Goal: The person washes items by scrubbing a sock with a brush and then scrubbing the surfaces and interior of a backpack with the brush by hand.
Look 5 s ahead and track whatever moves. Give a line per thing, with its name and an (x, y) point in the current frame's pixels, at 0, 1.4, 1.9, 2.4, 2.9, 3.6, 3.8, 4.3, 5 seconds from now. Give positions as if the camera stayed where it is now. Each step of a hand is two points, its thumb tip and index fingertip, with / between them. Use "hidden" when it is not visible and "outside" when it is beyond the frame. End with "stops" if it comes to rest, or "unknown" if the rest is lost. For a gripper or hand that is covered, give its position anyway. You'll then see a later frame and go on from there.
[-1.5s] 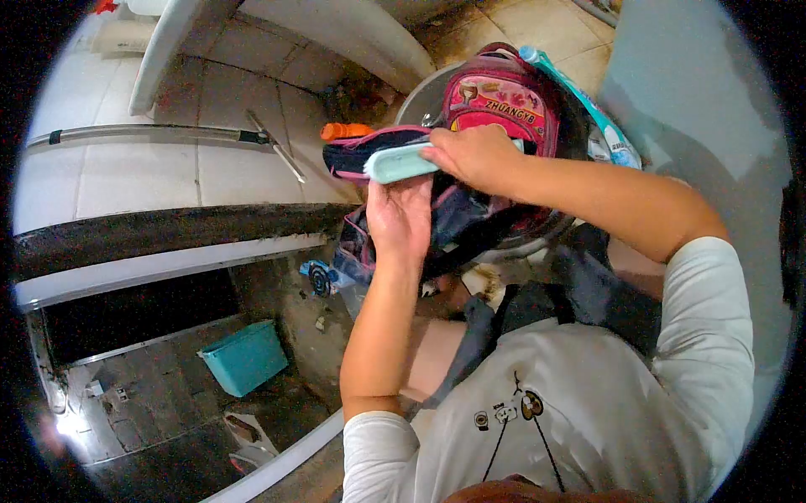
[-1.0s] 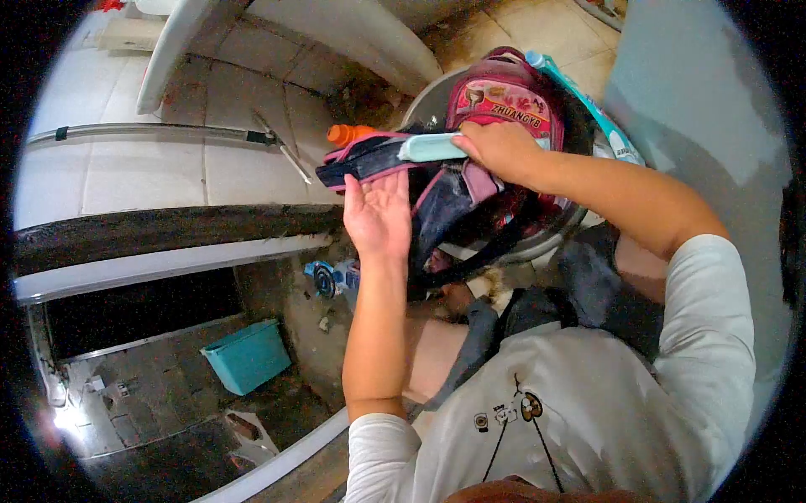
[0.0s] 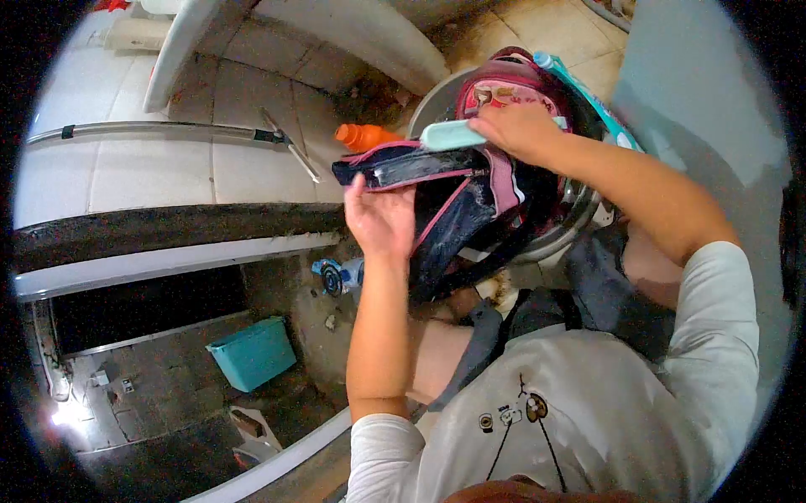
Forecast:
mint green scrub brush: (470, 132) (458, 168) (486, 145) (476, 161) (482, 128) (469, 156) (483, 122) (481, 131) (467, 150)
navy backpack with pink trim: (447, 214) (465, 225) (465, 225) (466, 228) (457, 231) (470, 227) (469, 225) (468, 221) (475, 221)
left hand: (357, 170)/(376, 144) (389, 168)/(421, 144) (380, 172)/(409, 146) (387, 175)/(415, 151) (380, 177)/(392, 165) (387, 164)/(411, 145) (380, 162)/(405, 142) (376, 160)/(402, 139) (396, 161)/(417, 145)
right hand: (474, 127)/(488, 124) (467, 154)/(469, 149) (489, 139)/(492, 134) (482, 150)/(486, 147) (480, 112)/(493, 115) (478, 142)/(483, 134) (493, 110)/(489, 105) (489, 121)/(485, 113) (478, 137)/(481, 132)

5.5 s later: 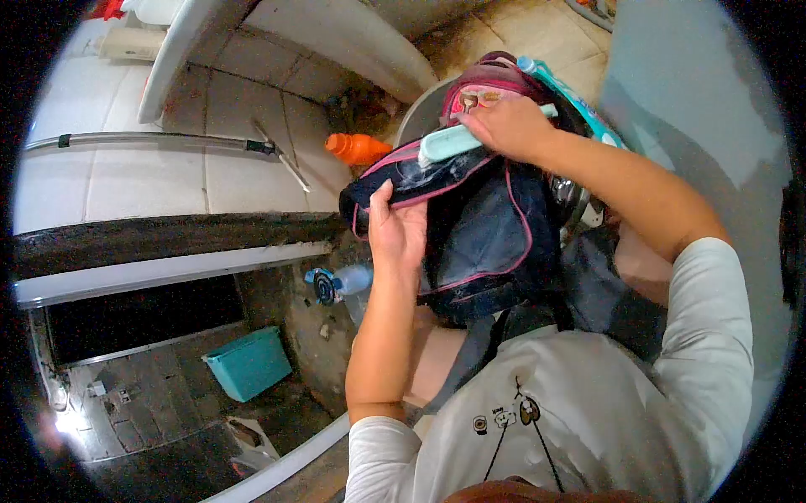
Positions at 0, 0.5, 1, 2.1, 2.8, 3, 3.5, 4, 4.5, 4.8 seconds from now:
mint green scrub brush: (467, 136) (472, 143) (462, 169) (422, 152) (460, 110) (440, 164) (446, 152) (441, 155) (452, 128) (461, 137)
navy backpack with pink trim: (463, 224) (465, 225) (468, 224) (455, 234) (433, 234) (440, 232) (442, 233) (432, 230) (437, 235) (441, 229)
left hand: (386, 178)/(403, 161) (399, 185)/(409, 171) (398, 187)/(404, 166) (396, 175)/(399, 155) (389, 189)/(386, 169) (418, 182)/(414, 162) (417, 178)/(415, 160) (403, 176)/(401, 165) (336, 180)/(371, 149) (346, 164)/(375, 140)
right hand: (474, 125)/(467, 117) (469, 137)/(474, 131) (459, 147)/(475, 145) (454, 151)/(413, 130) (476, 115)/(472, 104) (441, 158)/(460, 157) (444, 138)/(470, 139) (437, 143)/(462, 141) (459, 119)/(473, 128) (464, 123)/(486, 123)

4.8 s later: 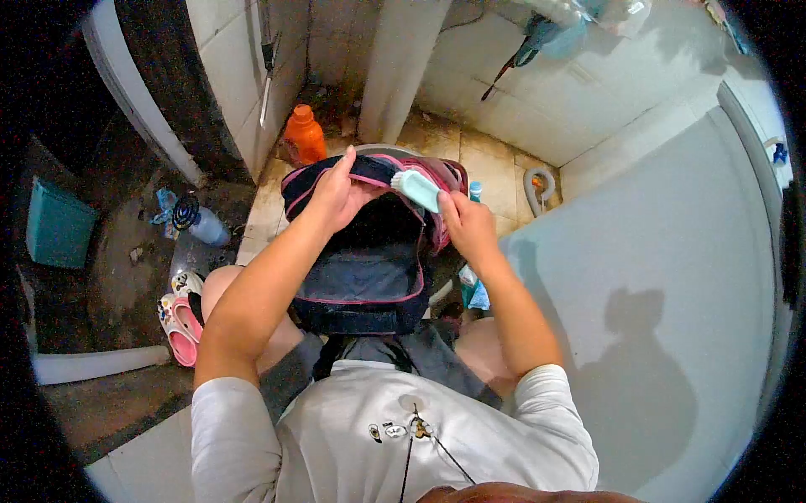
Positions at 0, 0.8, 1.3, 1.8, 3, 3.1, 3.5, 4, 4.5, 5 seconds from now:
mint green scrub brush: (432, 197) (430, 172) (412, 161) (417, 151) (429, 151) (425, 152) (442, 152) (407, 164) (419, 162) (443, 159)
navy backpack with pink trim: (365, 241) (344, 245) (355, 246) (370, 229) (367, 227) (368, 227) (371, 231) (372, 236) (373, 236) hidden
left hand: (350, 142)/(380, 148) (334, 165)/(375, 159) (338, 156)/(385, 153) (363, 127)/(402, 133) (373, 146)/(398, 144) (377, 147)/(402, 144) (392, 167)/(394, 170) (388, 182)/(397, 174) (403, 177)/(408, 171) unknown
right hand: (446, 192)/(450, 203) (432, 151)/(442, 166) (416, 147)/(428, 155) (428, 144)/(431, 143) (427, 154)/(439, 140) (431, 146)/(434, 140) (434, 143)/(441, 145) (418, 140)/(429, 157) (431, 135)/(441, 152) (442, 139)/(452, 159)

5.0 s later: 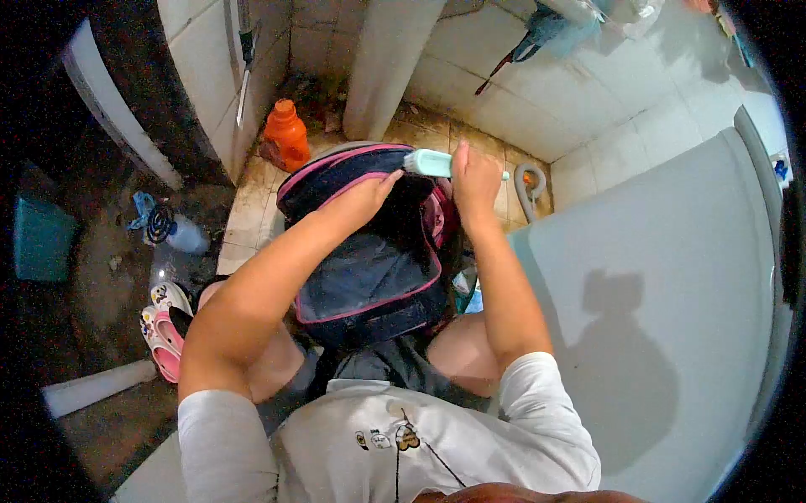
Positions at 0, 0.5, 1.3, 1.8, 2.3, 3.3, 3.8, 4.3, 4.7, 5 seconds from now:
mint green scrub brush: (446, 166) (429, 171) (414, 184) (455, 175) (414, 188) (439, 180) (409, 192) (451, 165) (438, 167) (456, 164)
right hand: (446, 145)/(455, 166) (440, 148)/(453, 163) (431, 152)/(444, 173) (467, 151)/(473, 172) (425, 151)/(432, 144) (448, 151)/(455, 138) (426, 157)/(428, 142) (455, 160)/(447, 171) (449, 149)/(429, 160) (459, 150)/(450, 162)

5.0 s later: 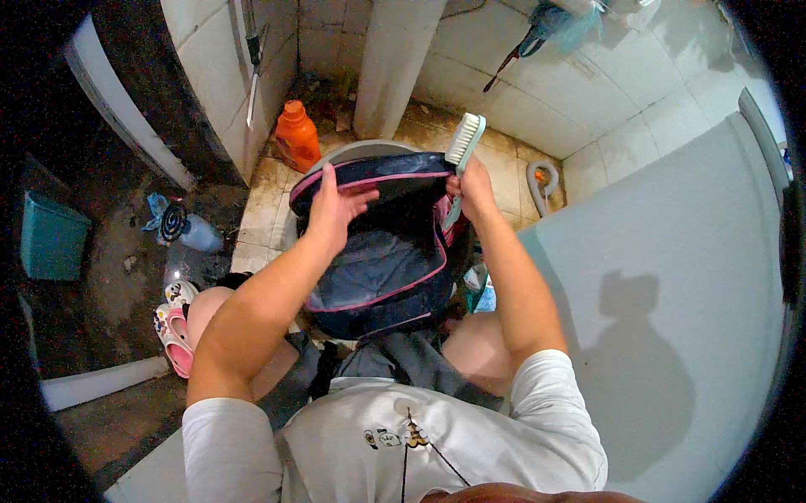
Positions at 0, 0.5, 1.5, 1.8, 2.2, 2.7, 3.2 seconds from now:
mint green scrub brush: (460, 158) (465, 154) (451, 159) (455, 163) (459, 167) (462, 167) (432, 174)
navy backpack with pink trim: (377, 241) (378, 200) (406, 232) (406, 235) (415, 238) (435, 245) (439, 247)
left hand: (327, 159)/(361, 168) (322, 79)/(363, 82) (375, 138)/(423, 151) (378, 144)/(423, 149) (386, 145)/(430, 154) (392, 153)/(435, 169) (395, 150)/(435, 162)
right hand: (462, 145)/(454, 157) (461, 142)/(455, 150) (463, 144)/(465, 147) (470, 147)/(471, 143) (470, 149)/(471, 156) (476, 154)/(477, 150) (451, 160)/(451, 155)

